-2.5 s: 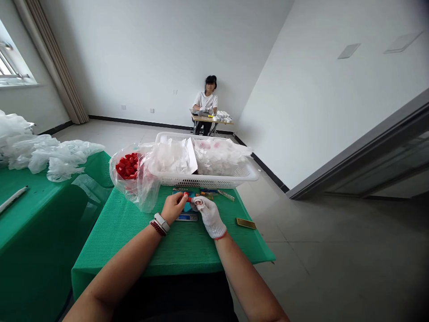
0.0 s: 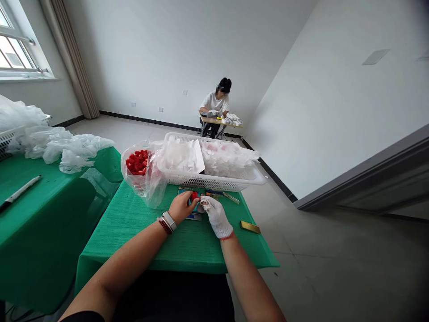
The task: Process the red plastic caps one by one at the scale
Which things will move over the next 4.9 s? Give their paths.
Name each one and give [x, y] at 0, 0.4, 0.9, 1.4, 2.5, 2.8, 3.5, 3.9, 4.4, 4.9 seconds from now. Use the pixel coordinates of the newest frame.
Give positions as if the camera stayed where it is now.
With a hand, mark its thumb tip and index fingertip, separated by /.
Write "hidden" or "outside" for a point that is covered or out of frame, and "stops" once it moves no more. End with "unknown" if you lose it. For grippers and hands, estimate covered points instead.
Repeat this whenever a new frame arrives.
red plastic cap: [196, 196] [195, 195] [197, 195] [197, 198] [205, 185] [206, 185] [204, 186] [200, 189] stops
left hand: [198, 198]/[194, 202] [198, 198]/[193, 202] [198, 200]/[200, 194] [201, 200]/[194, 206] [204, 204]/[204, 201] [203, 204]/[200, 203] [204, 206]/[205, 207] [206, 207]/[202, 210] [206, 206]/[199, 207] [205, 205]/[198, 208]
right hand: [203, 202]/[197, 201] [203, 202]/[197, 200] [204, 200]/[198, 201] [206, 199]/[201, 205] [201, 200]/[205, 192] [201, 200]/[204, 193] [202, 201]/[204, 194] [202, 202]/[201, 197] stops

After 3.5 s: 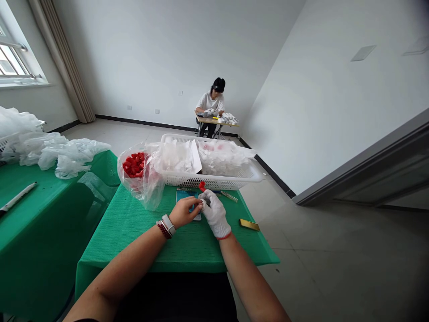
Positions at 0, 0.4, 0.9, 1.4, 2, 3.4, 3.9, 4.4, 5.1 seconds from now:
red plastic cap: [202, 186] [198, 190] [196, 191] [196, 191] [196, 191] [192, 199] [193, 198] [197, 202] [194, 198]
left hand: [202, 206]/[203, 207] [204, 207]/[200, 210] [204, 206]/[197, 208] [204, 205]/[196, 209] [196, 196]/[192, 199] [197, 200]/[195, 201] [199, 199]/[192, 201] [201, 205]/[197, 204] [200, 198]/[194, 205]
right hand: [201, 201]/[202, 194] [200, 202]/[200, 197] [199, 202]/[199, 197] [199, 201]/[199, 197] [202, 200]/[198, 199] [197, 203]/[194, 201] [200, 203]/[196, 203] stops

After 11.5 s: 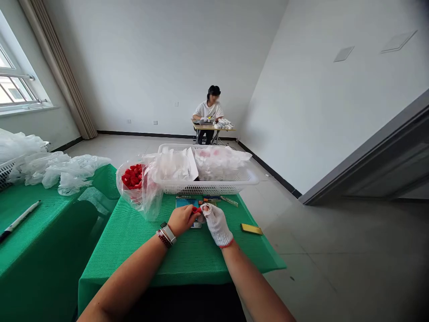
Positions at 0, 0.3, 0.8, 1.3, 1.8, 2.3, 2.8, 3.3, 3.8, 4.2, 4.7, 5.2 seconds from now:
red plastic cap: [196, 210] [193, 207] [191, 208] [193, 207] stops
left hand: [198, 212]/[193, 217] [196, 207]/[194, 216] [190, 201]/[191, 214] [196, 209]/[193, 214] [195, 208]/[195, 209] [193, 205]/[188, 216] [193, 204]/[188, 215] [194, 207]/[194, 207] [194, 205]/[188, 217] [194, 206]/[185, 215] [194, 205]/[185, 216] [194, 206]/[191, 213]
right hand: [204, 206]/[202, 215] [202, 208]/[200, 213] [196, 213]/[194, 218] [200, 207]/[196, 211] [200, 206]/[199, 213] [197, 209]/[195, 215] stops

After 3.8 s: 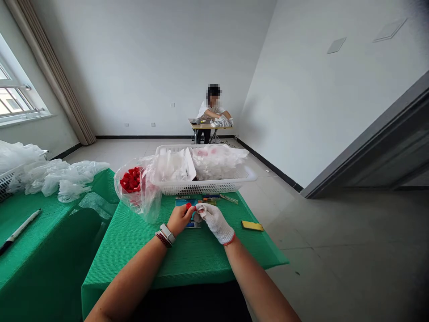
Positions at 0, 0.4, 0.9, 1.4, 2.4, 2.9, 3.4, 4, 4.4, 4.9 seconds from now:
left hand: [194, 206]/[189, 218] [194, 206]/[186, 216] [195, 206]/[186, 217] [194, 206]/[191, 214] [196, 205]/[192, 211] [196, 205]/[193, 205] [191, 201]/[191, 202] [195, 205]/[193, 208] [193, 204]/[192, 202] [195, 207]/[193, 205]
right hand: [199, 208]/[198, 216] [199, 209]/[197, 215] [198, 209]/[197, 215] [198, 210]/[196, 214] [199, 209]/[198, 216] [199, 207]/[199, 214] [197, 209]/[193, 209] [199, 208]/[199, 215] [204, 202]/[199, 205] [204, 204]/[200, 208]

